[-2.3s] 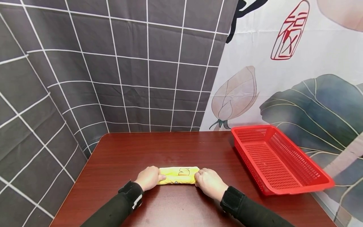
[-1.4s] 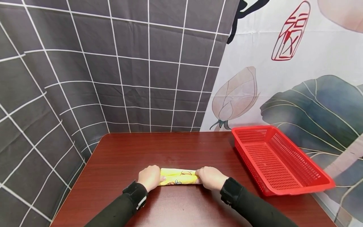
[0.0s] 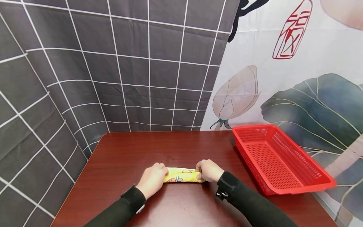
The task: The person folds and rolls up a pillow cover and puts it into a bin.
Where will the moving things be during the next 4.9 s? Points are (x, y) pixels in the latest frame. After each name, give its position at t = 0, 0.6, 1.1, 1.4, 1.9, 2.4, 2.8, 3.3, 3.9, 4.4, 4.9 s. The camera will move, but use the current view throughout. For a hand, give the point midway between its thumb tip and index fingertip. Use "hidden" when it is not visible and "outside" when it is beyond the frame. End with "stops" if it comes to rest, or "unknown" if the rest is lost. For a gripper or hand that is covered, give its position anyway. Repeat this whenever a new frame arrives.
left hand: (166, 177) (170, 183) (170, 183) (170, 182) (170, 182) (169, 185) (169, 185) (170, 182) (170, 175) stops

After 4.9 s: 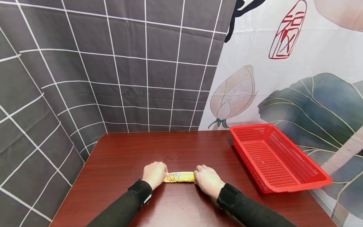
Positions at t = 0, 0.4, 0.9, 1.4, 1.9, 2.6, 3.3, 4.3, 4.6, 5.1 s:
right hand: (199, 180) (199, 180) (199, 178) (199, 177) (197, 175) (187, 176) (189, 175) (189, 175) (189, 176) (188, 179)

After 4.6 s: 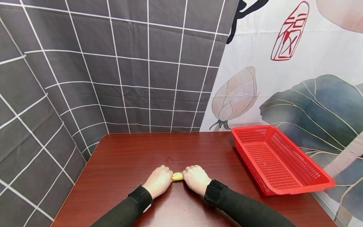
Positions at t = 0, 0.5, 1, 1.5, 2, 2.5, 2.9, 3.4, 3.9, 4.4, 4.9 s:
yellow patterned pillow cover: (179, 176) (181, 177) (180, 178) (179, 177) (181, 180) (195, 171) (222, 145) (264, 132) (269, 139) (264, 145) (260, 151)
left hand: (172, 180) (172, 179) (170, 181) (156, 192) (154, 192) (153, 193) (152, 193) (153, 194) stops
right hand: (190, 177) (190, 180) (190, 179) (191, 179) (194, 182) (208, 176) (234, 152) (271, 142) (278, 149) (273, 152) (268, 158)

